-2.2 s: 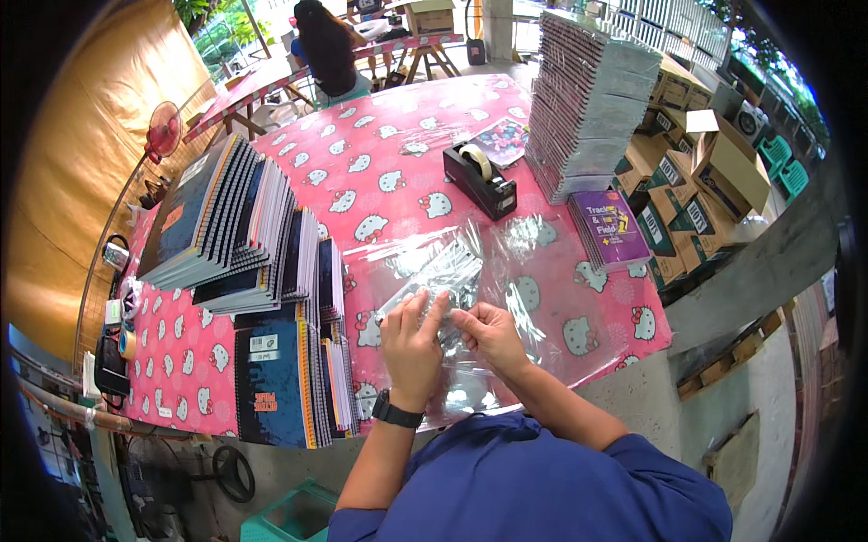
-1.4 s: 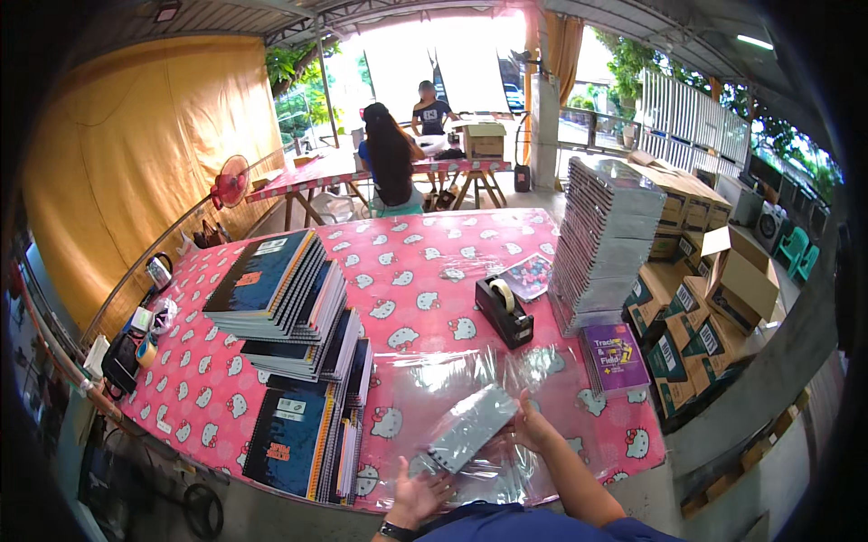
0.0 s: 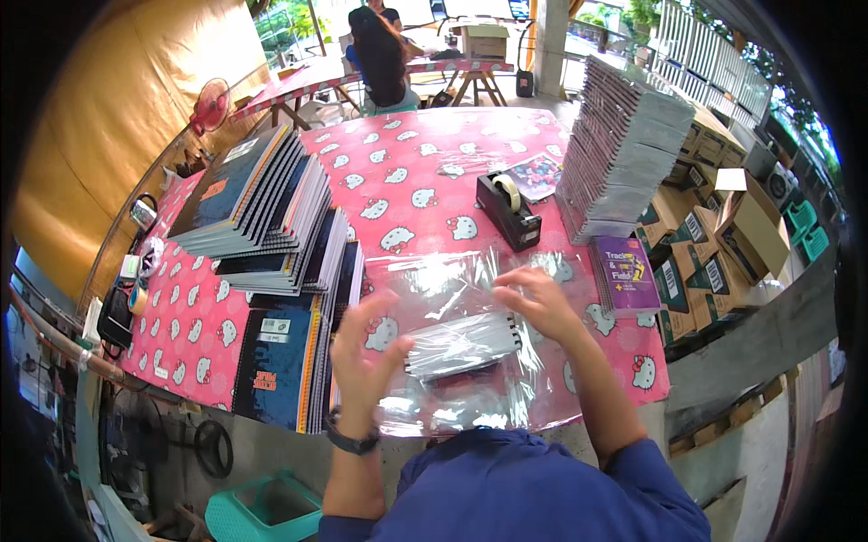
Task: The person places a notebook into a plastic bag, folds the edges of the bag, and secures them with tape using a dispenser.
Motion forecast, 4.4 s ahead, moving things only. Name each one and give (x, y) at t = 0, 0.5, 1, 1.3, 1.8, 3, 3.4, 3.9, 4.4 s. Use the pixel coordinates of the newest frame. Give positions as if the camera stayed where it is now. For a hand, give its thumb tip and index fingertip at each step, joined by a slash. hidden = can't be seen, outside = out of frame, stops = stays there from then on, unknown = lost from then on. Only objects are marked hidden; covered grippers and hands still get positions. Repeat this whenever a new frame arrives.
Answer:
plastic-wrapped bundle of spiral notebooks: (460, 347) (453, 345) (453, 352) (452, 349) (441, 288) (434, 335) (433, 338) (454, 332) (604, 304)
left hand: (419, 336)/(406, 310) (455, 343)/(448, 311) (436, 358)/(440, 348) (440, 338)/(429, 323) (432, 283)/(425, 283) (434, 379)/(400, 360) (434, 380)/(398, 361) (437, 356)/(424, 355) (547, 303)/(554, 266)
right hand: (492, 306)/(490, 298) (485, 370)/(465, 314) (475, 355)/(468, 347) (465, 345)/(467, 329) (447, 276)/(451, 272) (524, 220)/(528, 224) (462, 327)/(464, 327) (467, 315)/(481, 304) (652, 322)/(634, 309)

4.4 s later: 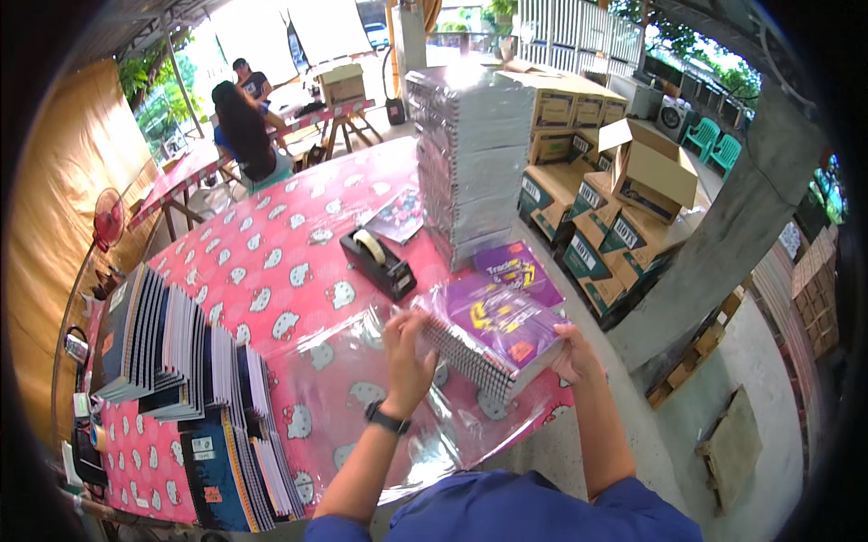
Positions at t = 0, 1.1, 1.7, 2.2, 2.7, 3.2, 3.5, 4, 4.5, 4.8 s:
plastic-wrapped bundle of spiral notebooks: (494, 329) (516, 266) stops
bundle of spiral notebooks with dark blue cover: (220, 474) (220, 474) (253, 474) (383, 409) (376, 422) (402, 434) (371, 390) (383, 391) stops
clear plastic wrapping sheet: hidden (363, 378) (363, 378) (363, 378) (363, 378) (363, 378) (363, 378) (382, 396) (384, 403) (373, 407)
left hand: (434, 348)/(425, 312) (473, 369)/(468, 346) (230, 487)/(238, 485) (390, 443)/(371, 418) (386, 466)/(366, 443) (398, 448)/(374, 429) (357, 401)/(358, 394) (371, 392)/(372, 397) (380, 392)/(332, 385) (387, 400)/(334, 389)
right hand: (555, 327)/(533, 318) (500, 288)/(496, 275) (269, 473)/(286, 463) (430, 432)/(423, 382) (421, 438)/(411, 394) (431, 438)/(423, 396) (442, 351)/(445, 332) (479, 363)/(485, 362) (393, 424)/(386, 410) (449, 456)/(435, 442)

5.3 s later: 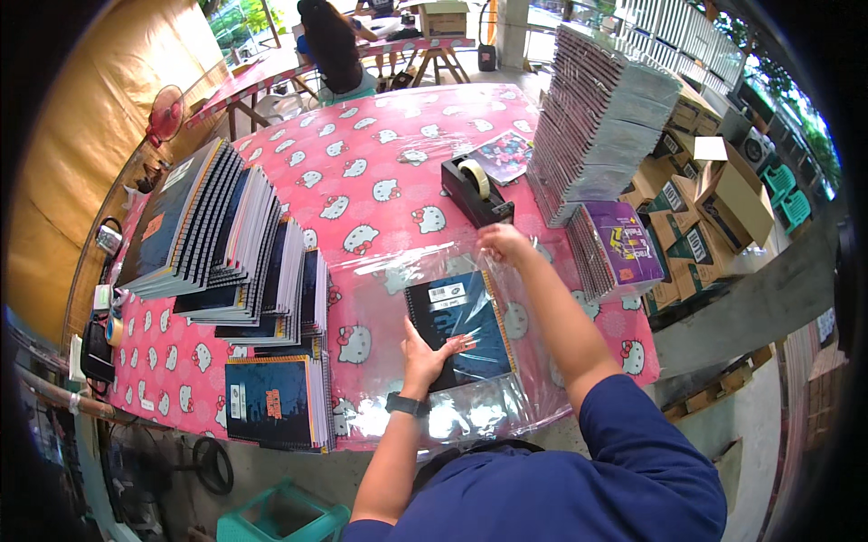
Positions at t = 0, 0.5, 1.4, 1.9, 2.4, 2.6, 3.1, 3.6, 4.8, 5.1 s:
clear plastic wrapping sheet: (458, 336) (454, 341) (444, 352) (437, 354) (451, 355) (451, 353) (463, 342) (460, 338) (462, 331) (473, 326)
left hand: (459, 340)/(408, 315) (449, 343)/(409, 319) (428, 342)/(394, 328) (363, 375)/(353, 369) (421, 347)/(409, 364) (447, 347)/(431, 361) (420, 343)/(403, 324) (462, 377)/(441, 342) (463, 353)/(454, 309) (464, 353)/(458, 311)
right hand: (476, 238)/(476, 235) (492, 335)/(494, 320) (463, 348)/(472, 312) (466, 343)/(471, 310) (444, 321)/(454, 333) (434, 336)/(448, 342) (456, 330)/(455, 336) (457, 332)/(454, 333) (462, 370)/(447, 296) (503, 197)/(510, 184)

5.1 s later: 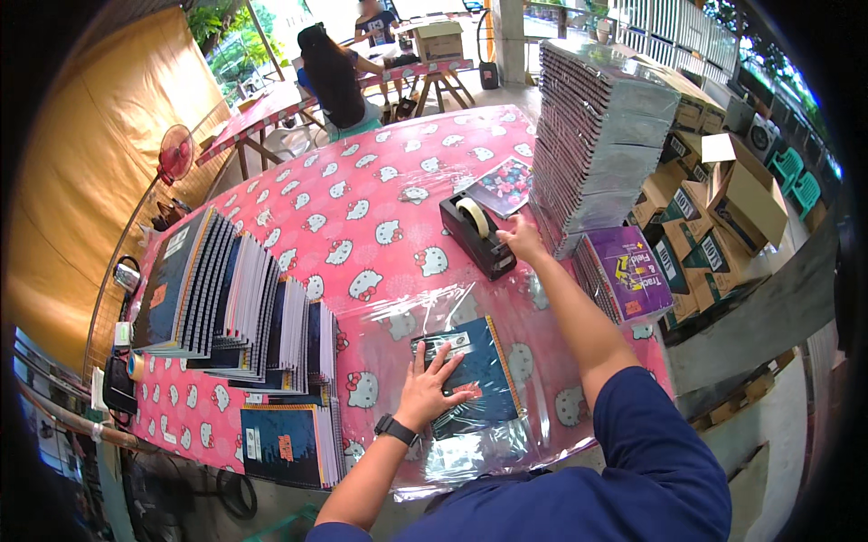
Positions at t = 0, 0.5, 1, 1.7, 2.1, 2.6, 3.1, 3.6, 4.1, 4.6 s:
bundle of spiral notebooks with dark blue cover: (465, 377) (464, 378) (463, 376) (459, 348) (453, 370) (446, 398) (455, 407) (443, 404) (436, 411) (433, 401)
clear plastic wrapping sheet: (462, 382) (463, 388) (463, 388) (461, 354) (456, 378) (450, 402) (455, 404) (444, 403) (443, 403) (437, 396)
left hand: (468, 395)/(460, 354) (468, 394)/(459, 353) (472, 398)/(459, 347) (439, 364)/(414, 330) (433, 391)/(398, 350) (431, 421)/(359, 367) (434, 451)/(428, 435) (427, 450)/(403, 436) (430, 433)/(396, 381) (437, 447)/(419, 389)
right hand: (504, 230)/(511, 216) (527, 254)/(531, 245) (488, 382)/(515, 357) (488, 357)/(496, 306) (478, 383)/(487, 328) (494, 407)/(495, 337) (504, 242)/(507, 247) (482, 431)/(454, 400) (488, 430)/(454, 402) (487, 437)/(438, 411)

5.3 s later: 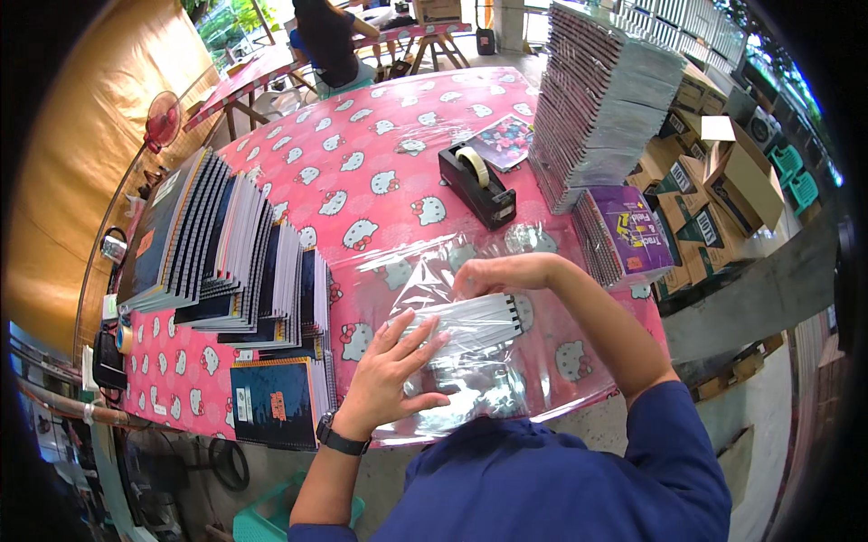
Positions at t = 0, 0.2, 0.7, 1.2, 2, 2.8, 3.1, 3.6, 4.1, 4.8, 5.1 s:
bundle of spiral notebooks with dark blue cover: (461, 332) (465, 329) (458, 329) (456, 326) (447, 339) (452, 343) (450, 336) (466, 320) (459, 324) (458, 327) (451, 312)
clear plastic wrapping sheet: (458, 325) (462, 322) (456, 324) (456, 319) (448, 323) (450, 336) (449, 329) (463, 319) (455, 331) (456, 331) (450, 309)
left hand: (452, 403)/(446, 337) (451, 401)/(450, 338) (447, 394)/(459, 341) (431, 395)/(468, 342) (450, 343)/(445, 337) (441, 349)/(438, 328) (441, 345)/(434, 336) (450, 321)/(423, 289) (508, 367)/(487, 306) (502, 368)/(492, 307) (473, 335)/(461, 262)
right hand: (466, 275)/(455, 294) (496, 207)/(492, 211) (496, 193)/(507, 195) (466, 268)/(477, 274) (479, 316)/(477, 305) (477, 345)/(467, 319) (472, 337)/(476, 327) (444, 287)/(460, 296) (491, 180)/(493, 188) (453, 308)/(479, 301) (506, 295)/(516, 307)

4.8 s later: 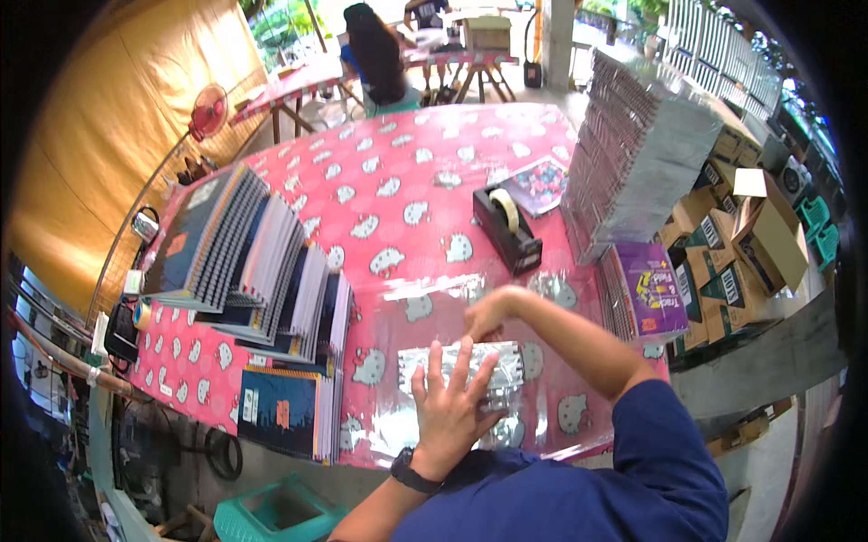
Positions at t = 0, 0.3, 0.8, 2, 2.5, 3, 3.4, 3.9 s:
bundle of spiral notebooks with dark blue cover: (460, 374) (457, 353) (469, 374) (450, 401) (452, 407) (453, 398) (466, 393) (451, 395)
clear plastic wrapping sheet: (460, 374) (457, 353) (469, 374) (451, 411) (452, 407) (454, 396) (466, 393) (451, 395)
left hand: (500, 414)/(496, 356) (476, 380)/(473, 308) (447, 421)/(431, 356) (419, 451)/(416, 405) (424, 456)/(454, 408) (426, 458)/(460, 408) (432, 449)/(472, 402) (437, 454)/(467, 402)
right hand: (461, 349)/(488, 345) (515, 341)/(524, 354) (500, 396)/(510, 344) (505, 435)/(471, 414) (499, 463)/(456, 421) (514, 228)/(527, 232) (524, 271)/(530, 275) (466, 385)/(490, 364)

